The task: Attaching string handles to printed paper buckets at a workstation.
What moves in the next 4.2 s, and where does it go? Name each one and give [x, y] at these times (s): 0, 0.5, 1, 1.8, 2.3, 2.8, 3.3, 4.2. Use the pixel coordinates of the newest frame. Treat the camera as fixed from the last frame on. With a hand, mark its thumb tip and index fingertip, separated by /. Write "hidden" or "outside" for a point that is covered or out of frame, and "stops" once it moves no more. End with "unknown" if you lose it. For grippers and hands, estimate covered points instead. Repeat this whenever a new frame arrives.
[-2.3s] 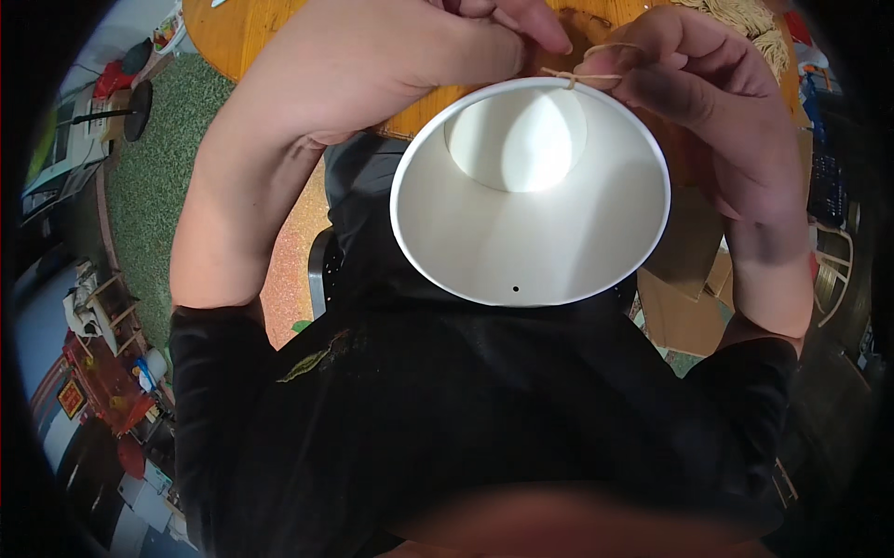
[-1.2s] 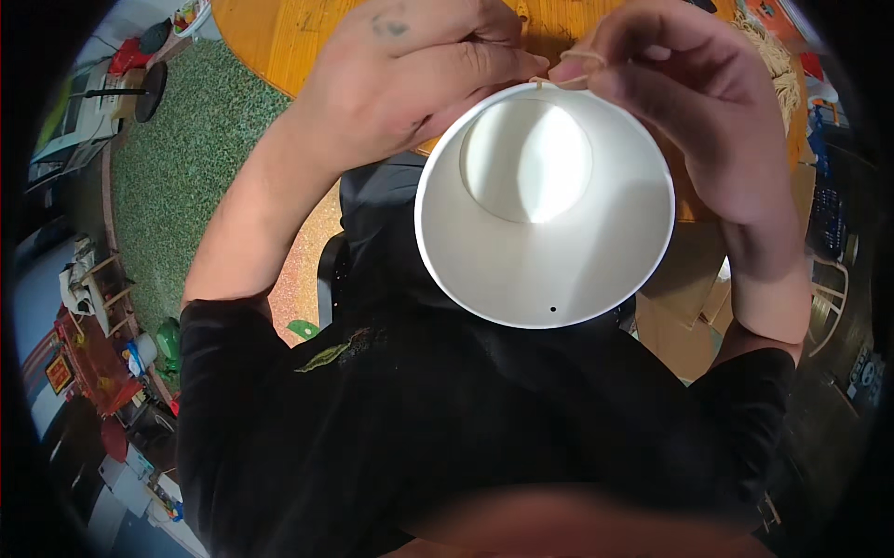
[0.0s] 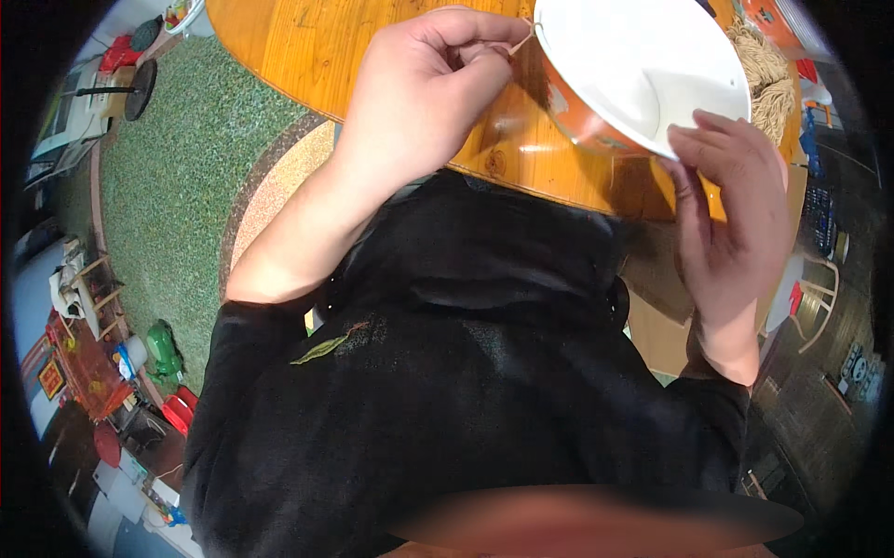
orange and white paper bucket: [636, 73] [643, 69] [632, 60] [654, 78] [654, 86] [666, 97] [656, 86] [618, 128]
piece of tan string: [521, 43] [570, 82] [589, 98] [627, 106] [647, 113] [640, 122] [629, 115] [616, 124]
left hand: [503, 56]/[526, 48] [544, 91]/[566, 72] [566, 73]/[575, 69] [631, 96]/[627, 70] [620, 93]/[624, 85] [642, 111]/[655, 86] [622, 88]/[641, 51] [598, 98]/[678, 95]
right hand: [684, 163]/[682, 144] [589, 134]/[591, 121] [599, 100]/[600, 90] [623, 115]/[629, 110] [649, 122]/[647, 106] [646, 134]/[650, 123] [654, 107]/[642, 91] [660, 125]/[648, 126]

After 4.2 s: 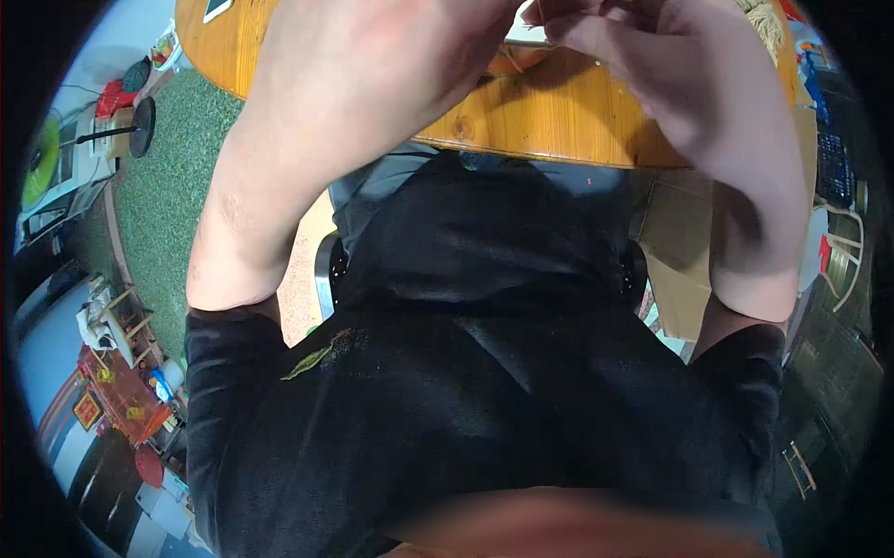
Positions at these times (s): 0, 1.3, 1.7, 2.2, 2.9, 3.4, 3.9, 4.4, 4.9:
orange and white paper bucket: [524, 39] [626, 22] [613, 15] [626, 41] [627, 50] [622, 58] [617, 57] [629, 65] [618, 69]
piece of tan string: [520, 35] [604, 16] [591, 6] outside outside [562, 2] [561, 11] [573, 69] [557, 67]
left hand: [490, 15]/outside [594, 14]/outside outside outside outside [537, 10]/outside [544, 20]/[529, 5] [554, 47]/[534, 24] [542, 31]/[534, 9]
right hand: [579, 25]/[565, 30] outside outside outside outside/[593, 4] outside/[570, 4] [588, 11]/[574, 17] [584, 37]/[584, 41] [580, 13]/[563, 22]

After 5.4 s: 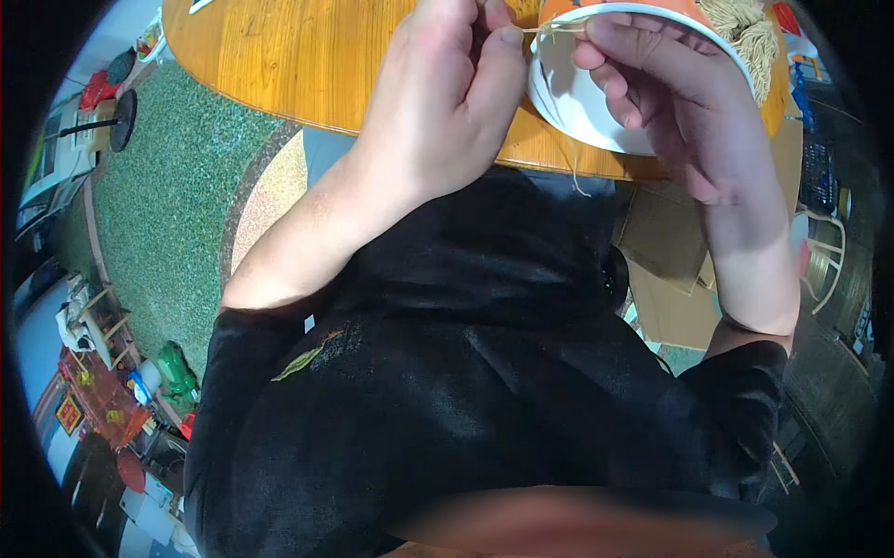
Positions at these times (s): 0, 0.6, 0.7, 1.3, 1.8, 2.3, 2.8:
orange and white paper bucket: [622, 73] [629, 73] [638, 66] [614, 19] [653, 37] [635, 34] outside
piece of tan string: [548, 70] [555, 73] [562, 71] [542, 84] [573, 84] [543, 82] outside
left hand: [521, 33]/[509, 36] [545, 38]/[538, 9] [552, 35]/[541, 19] [535, 69]/[512, 61] [569, 71]/[557, 11] outside [319, 133]/[418, 198]
right hand: [603, 22]/[580, 32] [605, 19]/[583, 31] [612, 20]/[587, 25] [597, 22]/[560, 17] [575, 35]/[557, 18] [620, 123]/[632, 68] [585, 27]/outside

